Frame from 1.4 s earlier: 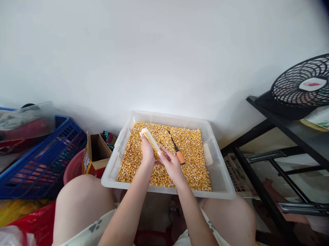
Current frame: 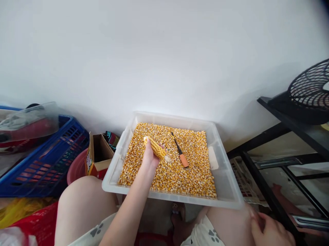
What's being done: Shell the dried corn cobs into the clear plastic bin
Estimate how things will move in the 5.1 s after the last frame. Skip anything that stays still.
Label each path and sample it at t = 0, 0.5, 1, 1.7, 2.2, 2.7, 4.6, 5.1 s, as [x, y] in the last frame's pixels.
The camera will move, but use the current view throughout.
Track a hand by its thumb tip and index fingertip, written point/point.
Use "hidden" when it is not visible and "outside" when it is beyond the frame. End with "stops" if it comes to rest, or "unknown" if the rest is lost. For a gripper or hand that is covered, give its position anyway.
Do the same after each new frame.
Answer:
left hand: [148, 139]/[155, 141] [153, 140]/[156, 142] [153, 137]/[161, 141] [151, 134]/[163, 140] [150, 136]/[160, 142] [149, 136]/[160, 143] [150, 136]/[159, 144] [150, 137]/[160, 145]
right hand: [250, 214]/[255, 212] [247, 220]/[257, 217] [252, 216]/[257, 215] [172, 167]/[170, 160] [165, 157]/[159, 154] [162, 160]/[159, 166] [162, 155]/[156, 160] [162, 154]/[161, 163]

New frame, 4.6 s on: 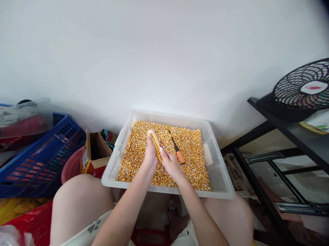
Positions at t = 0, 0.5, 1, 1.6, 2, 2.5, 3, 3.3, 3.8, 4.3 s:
dried corn cob: [156, 146] [157, 145] [157, 146] [160, 148] [161, 148] [162, 148] [163, 148] [165, 148] [164, 149] [167, 149]
left hand: [149, 133]/[158, 141] [149, 134]/[159, 142] [149, 134]/[160, 143] [155, 134]/[163, 140] [156, 133]/[164, 139] [157, 134]/[162, 136] [159, 134]/[164, 137] [164, 135]/[169, 138] [163, 135]/[167, 138] [167, 136]/[169, 145]
right hand: [161, 150]/[155, 156] [161, 149]/[160, 159] [162, 148]/[161, 158] [161, 146]/[156, 152] [162, 145]/[157, 151] [163, 142]/[156, 146] [165, 139]/[159, 149] [166, 136]/[159, 145] [168, 136]/[161, 147] [168, 133]/[163, 145]

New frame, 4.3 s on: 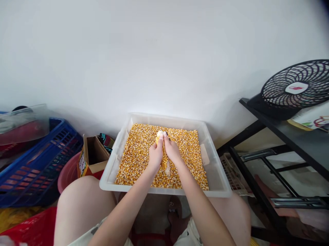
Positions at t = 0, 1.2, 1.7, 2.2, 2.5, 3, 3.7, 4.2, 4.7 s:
dried corn cob: [164, 150] [158, 148] [158, 151] [159, 154] [159, 154] [162, 155] [164, 154] [161, 154] [160, 153]
left hand: [163, 138]/[166, 146] [152, 135]/[161, 139] [151, 134]/[160, 137] [153, 135]/[162, 140] [154, 135]/[159, 138] [160, 137]/[166, 140] [163, 139]/[168, 141] [158, 137]/[165, 141] [155, 136]/[162, 140]
right hand: [164, 135]/[160, 147] [164, 139]/[155, 145] [157, 146]/[153, 146] [159, 144]/[153, 147] [160, 145]/[154, 147] [162, 140]/[157, 150] [165, 139]/[157, 146] [161, 140]/[154, 145] [160, 142]/[153, 144]

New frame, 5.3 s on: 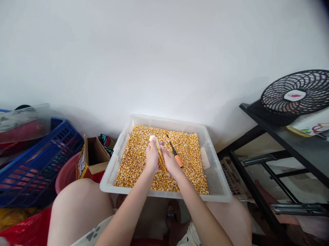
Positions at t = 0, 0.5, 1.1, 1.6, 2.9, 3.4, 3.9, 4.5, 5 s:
dried corn cob: [159, 154] [156, 152] [156, 152] [154, 152] [153, 147] stops
left hand: [154, 138]/[161, 141] [149, 137]/[159, 140] [147, 137]/[156, 142] [143, 137]/[151, 141] [143, 131]/[149, 137] [150, 131]/[153, 137] stops
right hand: [161, 147]/[154, 147] [161, 148]/[154, 152] [161, 149]/[154, 154] [161, 151]/[156, 151] [160, 147]/[152, 148] [154, 153]/[152, 146] [154, 156]/[151, 149] [153, 152]/[151, 148] [155, 151]/[151, 151]

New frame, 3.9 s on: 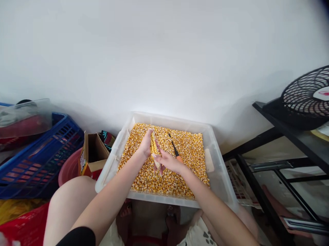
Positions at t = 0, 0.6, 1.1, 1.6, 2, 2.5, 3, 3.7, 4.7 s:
left hand: [153, 129]/[155, 135] [152, 128]/[155, 134] [153, 128]/[155, 135] [151, 128]/[155, 133] [150, 127]/[154, 133] [158, 127]/[157, 132] [159, 127]/[159, 132] [155, 129]/[157, 133] [154, 128]/[156, 131]
right hand: [153, 157]/[151, 149] [153, 153]/[151, 148] [155, 152]/[151, 151] [158, 146]/[153, 152] [157, 148]/[152, 149] [153, 156]/[156, 144] [153, 155]/[156, 144] [156, 151]/[154, 151] [160, 145]/[158, 156]

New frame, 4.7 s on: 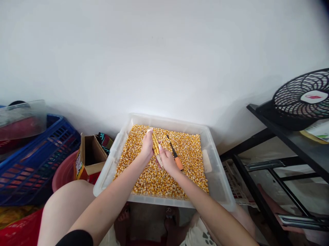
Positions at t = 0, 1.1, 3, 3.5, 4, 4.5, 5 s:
dried corn cob: [156, 148] [161, 149] [174, 145] [175, 144] [173, 145] [174, 139] [172, 137]
left hand: [153, 130]/[155, 133] [156, 130]/[163, 136] unknown
right hand: [159, 146]/[157, 158] [166, 142]/[159, 148] [181, 138]/[173, 137] [181, 137]/[173, 138] [177, 139]/[171, 139] [177, 140]/[171, 140] [174, 138]/[170, 141]

